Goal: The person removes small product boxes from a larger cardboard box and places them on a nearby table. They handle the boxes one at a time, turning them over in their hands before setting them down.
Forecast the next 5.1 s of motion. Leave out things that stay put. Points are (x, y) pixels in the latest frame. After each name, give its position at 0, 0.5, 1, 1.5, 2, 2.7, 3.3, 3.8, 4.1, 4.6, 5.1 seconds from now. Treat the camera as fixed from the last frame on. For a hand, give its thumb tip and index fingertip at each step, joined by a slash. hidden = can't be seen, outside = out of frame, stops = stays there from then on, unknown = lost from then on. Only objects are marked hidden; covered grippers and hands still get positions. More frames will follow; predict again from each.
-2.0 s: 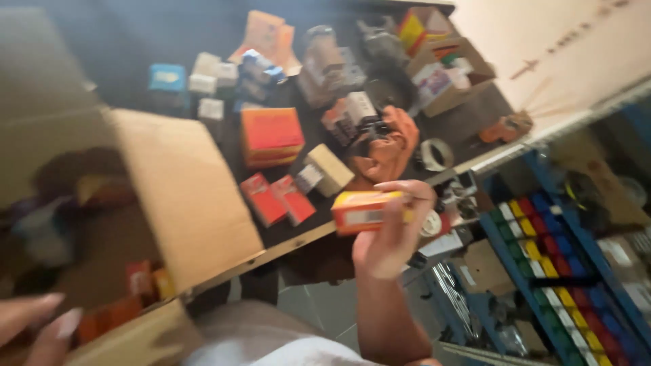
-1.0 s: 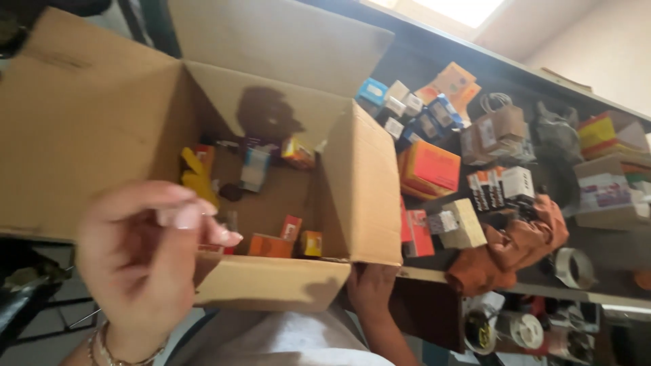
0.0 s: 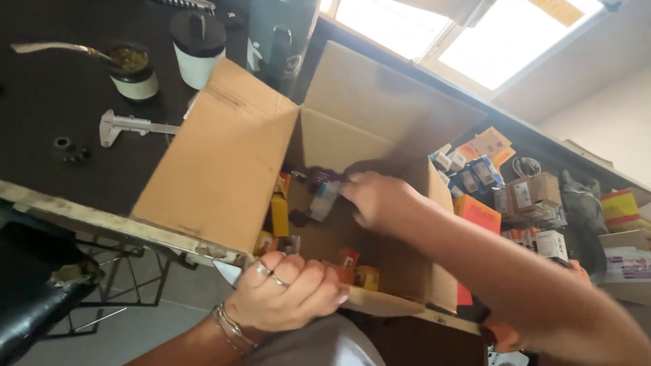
small yellow and red Dilaio box: (363, 199) (361, 210) (359, 223) (359, 254) (357, 253) (361, 256) (401, 257) (607, 329) (546, 302) (510, 275) hidden
left hand: (348, 290)/(328, 274) (352, 295)/(334, 276) (355, 283)/(355, 236) (344, 263)/(358, 240) (339, 256)/(361, 240) (341, 257)/(356, 240) (321, 248)/(333, 213) unknown
right hand: (358, 213)/(339, 189) (351, 188)/(354, 191) (359, 238)/(362, 224) (362, 272)/(375, 252) (360, 273)/(375, 255) (360, 272)/(375, 255) (396, 284)/(406, 247) (614, 345)/(623, 340) (547, 319)/(572, 321) (528, 313)/(529, 289) (493, 262)/(486, 259)

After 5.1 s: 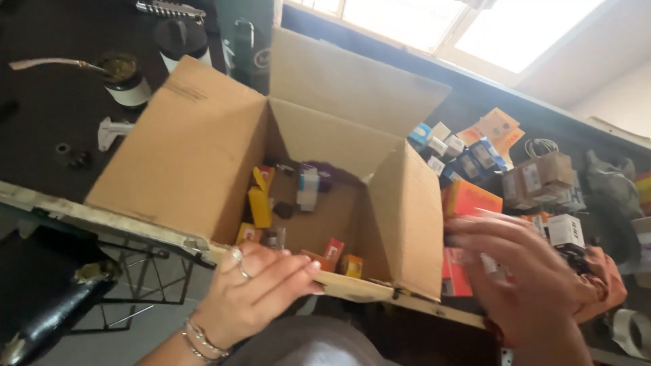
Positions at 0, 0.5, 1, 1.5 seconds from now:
small yellow and red Dilaio box: (267, 176) (276, 175) (288, 173) (303, 172)
left hand: (325, 287)/(316, 266) (309, 282)/(309, 272) (313, 285)/(315, 267) (323, 288)/(320, 264)
right hand: (464, 243)/(454, 240) (274, 190)/(264, 182) (270, 196)/(269, 177) (316, 194)/(308, 139)

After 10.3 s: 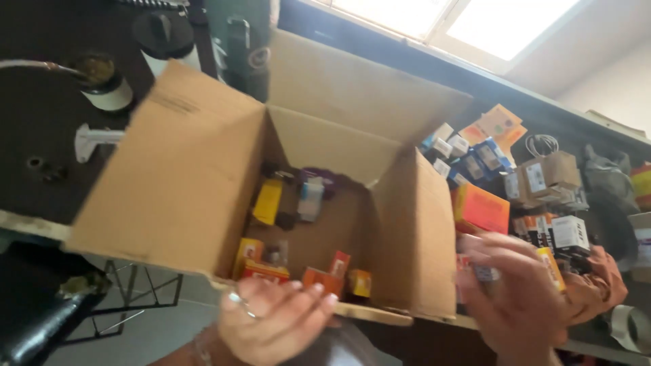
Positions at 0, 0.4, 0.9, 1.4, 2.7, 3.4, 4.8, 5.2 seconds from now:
small purple box: (318, 180) hidden hidden hidden (334, 243) (327, 273) (329, 293) (573, 354)
left hand: (333, 317)/(329, 305) (315, 315)/(323, 300) (318, 317)/(323, 297) (303, 324)/(326, 296) (322, 295)/(299, 244) (309, 305)/(333, 229) (309, 307)/(353, 250) (272, 320)/(296, 285)
right hand: (462, 262)/(467, 256) (311, 188)/(306, 182) (315, 188)/(315, 194) (343, 216)/(342, 214) (320, 278)/(341, 242) (325, 309)/(332, 267) (337, 329)/(341, 289) outside

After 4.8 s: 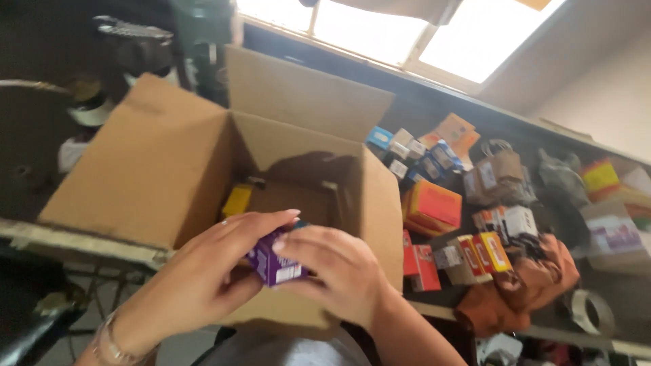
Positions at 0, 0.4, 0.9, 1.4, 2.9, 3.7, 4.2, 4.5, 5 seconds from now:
large open cardboard box: (280, 198) (280, 198) (280, 198) (280, 198) (274, 231) (281, 235) (286, 231) (290, 226) (298, 230)
small purple box: (277, 258) (511, 315) (455, 294) (455, 287) (461, 283) stops
left hand: (259, 272)/(293, 217) (240, 305)/(263, 273) (207, 317)/(239, 287) (257, 296)/(277, 284) (254, 361)/(281, 349) (255, 359)/(274, 354) outside/(270, 362) (262, 359)/(268, 352) (258, 360)/(254, 357)
right hand: (282, 285)/(283, 249) (501, 330)/(542, 334) (457, 303)/(472, 291) (447, 295)/(466, 294) (350, 300)/(352, 301) (357, 310)/(361, 310) (318, 304)/(314, 294) (257, 270)/(254, 265) (244, 264)/(237, 257)

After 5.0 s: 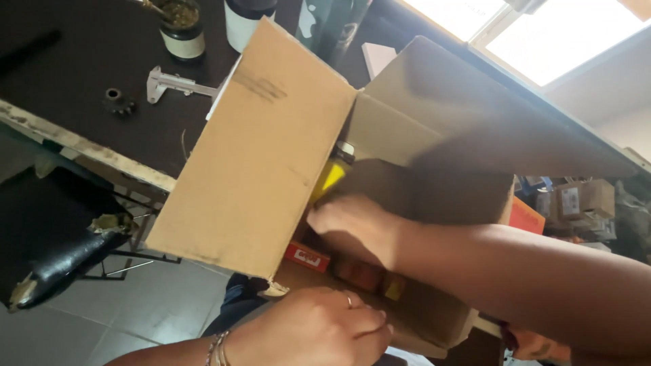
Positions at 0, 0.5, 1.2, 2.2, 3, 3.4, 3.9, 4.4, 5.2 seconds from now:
large open cardboard box: (376, 213) (382, 208) (377, 197) (323, 170) stops
small yellow and orange Dilaio box: hidden hidden (337, 204) (417, 262) (526, 316) (520, 317) (516, 324) (502, 311) hidden
wider red and yellow Dilaio box: (306, 256) (306, 256) (340, 228) (460, 244) (399, 234) (398, 229) (403, 230) (408, 233) (420, 230)
left hand: (368, 348)/(367, 345) (377, 328)/(383, 327) (382, 312)/(394, 309) (413, 281)/(421, 246) (397, 274)/(395, 193) (394, 270)/(398, 184) (405, 269)/(399, 188) (410, 275)/(402, 193) (409, 267)/(413, 183)
right hand: (325, 237)/(317, 228) (321, 253)/(284, 185) (355, 234)/(323, 196) (455, 314)/(468, 247) (557, 350)/(546, 319) (543, 337)/(530, 326) (524, 316)/(521, 312) (512, 314)/(524, 303) (450, 288)/(460, 259)

